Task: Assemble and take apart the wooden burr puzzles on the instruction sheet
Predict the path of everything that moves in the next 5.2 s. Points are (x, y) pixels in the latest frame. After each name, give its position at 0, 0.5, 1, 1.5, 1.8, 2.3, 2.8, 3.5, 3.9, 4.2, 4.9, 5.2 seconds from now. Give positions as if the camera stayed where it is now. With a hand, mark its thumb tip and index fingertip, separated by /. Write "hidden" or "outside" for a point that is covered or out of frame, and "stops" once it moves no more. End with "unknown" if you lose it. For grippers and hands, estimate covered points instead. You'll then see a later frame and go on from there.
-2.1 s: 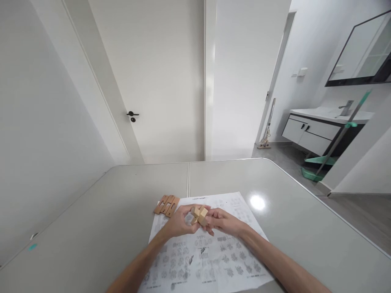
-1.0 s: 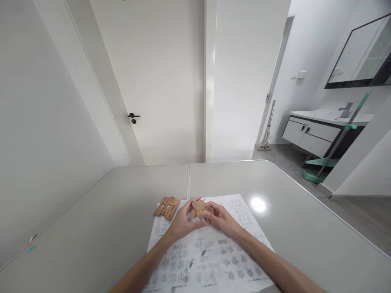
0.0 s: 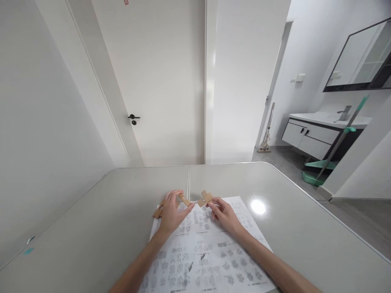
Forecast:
light wooden block burr puzzle: (205, 199) (204, 200) (202, 203) (202, 206) (202, 206) (202, 206) (199, 205) (196, 213) (194, 214) (192, 215) (184, 212) (181, 212)
left hand: (191, 204)/(185, 195) (186, 211)/(191, 203) (194, 207)/(197, 206) (200, 212)/(198, 219) (199, 212)/(197, 220) (198, 209)/(196, 221) (192, 207)/(189, 216) (195, 222)/(195, 211) (202, 223)/(200, 205) (197, 219)/(201, 207) (187, 211)/(191, 211) (184, 211)/(187, 212)
right hand: (211, 203)/(207, 205) (210, 203)/(207, 207) (207, 206)/(205, 208) (204, 211)/(209, 213) (206, 212)/(210, 215) (210, 211)/(209, 213) (211, 213)/(210, 214) (202, 219)/(205, 218) (202, 217)/(197, 216) (202, 219)/(197, 211) (203, 219)/(199, 215) (203, 219)/(200, 215)

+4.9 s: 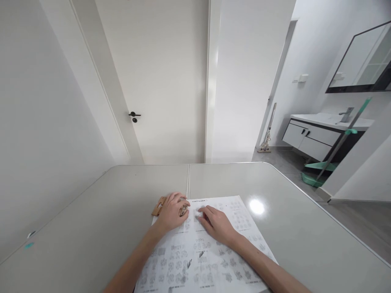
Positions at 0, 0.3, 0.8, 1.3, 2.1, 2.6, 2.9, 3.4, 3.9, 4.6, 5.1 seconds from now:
light wooden block burr puzzle: (183, 210) (180, 210) (175, 208) stops
brown wooden slat cross puzzle: (159, 206) (159, 206) (159, 206) (161, 206) (163, 205) (163, 205) (164, 204) (160, 204) (157, 208) (154, 208) (179, 208)
left hand: (186, 209)/(190, 209) (183, 209)/(186, 211) (161, 196)/(161, 193) (162, 201)/(160, 195) (165, 205)/(156, 208) (166, 205)/(160, 205) (166, 205)/(158, 205) (163, 205)/(154, 205) (157, 207)/(150, 211) (155, 208)/(148, 211) unknown

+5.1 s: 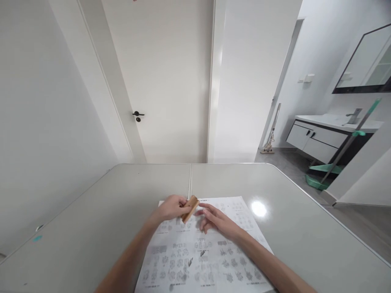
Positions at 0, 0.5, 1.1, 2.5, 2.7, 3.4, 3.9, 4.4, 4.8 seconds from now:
brown wooden slat cross puzzle: (180, 206) (207, 208) (210, 207) (216, 211) (217, 211) (216, 211) (214, 209) stops
right hand: (204, 210)/(198, 209) (211, 200)/(207, 208) (213, 200)/(213, 208) (222, 193)/(210, 195) (222, 196)/(212, 191) (220, 196)/(214, 189) (219, 197)/(212, 190) stops

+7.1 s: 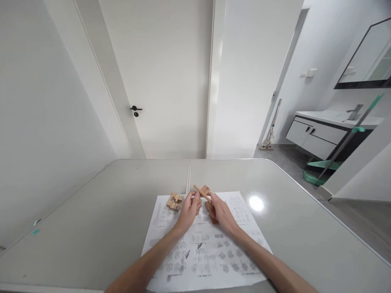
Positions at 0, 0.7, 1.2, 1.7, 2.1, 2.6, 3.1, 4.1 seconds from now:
brown wooden slat cross puzzle: (204, 195) (197, 191) (198, 190) (203, 193) (205, 195) (204, 192) (203, 192) (208, 186)
left hand: (200, 193)/(200, 200) (194, 190)/(197, 196) (197, 193)/(199, 194) (199, 194)/(202, 195) (203, 197)/(205, 195) (201, 193)/(201, 200) (201, 192)/(205, 199) (202, 195)/(203, 187)
right hand: (212, 194)/(210, 209) (208, 211)/(213, 214) (219, 187)/(217, 194) (213, 191)/(213, 193) (212, 191)/(212, 195) (213, 192)/(210, 191) (210, 192)/(208, 195) (213, 192)/(211, 194)

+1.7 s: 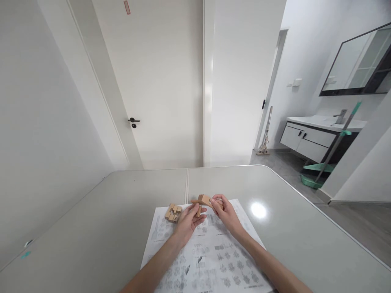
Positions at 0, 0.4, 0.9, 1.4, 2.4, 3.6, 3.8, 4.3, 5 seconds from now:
brown wooden slat cross puzzle: (203, 203) (205, 205) (203, 201) (202, 202) (207, 196) (225, 193) (227, 194) stops
left hand: (199, 204)/(201, 205) (203, 207)/(205, 205) (201, 203)/(200, 210) (201, 202)/(205, 209) (201, 205)/(202, 197) (197, 201)/(202, 200) (198, 201)/(202, 200) (181, 195)/(182, 191) (178, 227)/(180, 202)
right hand: (212, 200)/(213, 203) (211, 201)/(212, 204) (212, 201)/(209, 200) (210, 201)/(207, 205) (212, 201)/(211, 204) (222, 194)/(223, 198) (223, 194)/(224, 199) (218, 195)/(218, 203) (207, 204)/(208, 211)

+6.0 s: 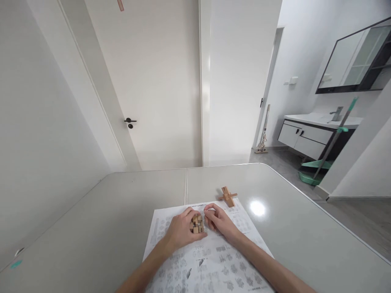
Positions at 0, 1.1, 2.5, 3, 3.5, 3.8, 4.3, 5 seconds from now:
light wooden block burr puzzle: (197, 223) (201, 217) (203, 215) (200, 218) (200, 216) stops
left hand: (206, 236)/(204, 219) (201, 228)/(199, 208) (202, 227)/(202, 209) (207, 230)/(201, 209) (207, 229)/(201, 208) (205, 230)/(201, 211) (196, 220)/(191, 208) (204, 230)/(201, 209)
right hand: (205, 210)/(205, 213) (203, 225)/(203, 207) (198, 224)/(200, 215) (206, 211)/(204, 220) (206, 210)/(205, 216) (206, 215)/(205, 213) (211, 205)/(209, 207) (211, 206)/(209, 207)

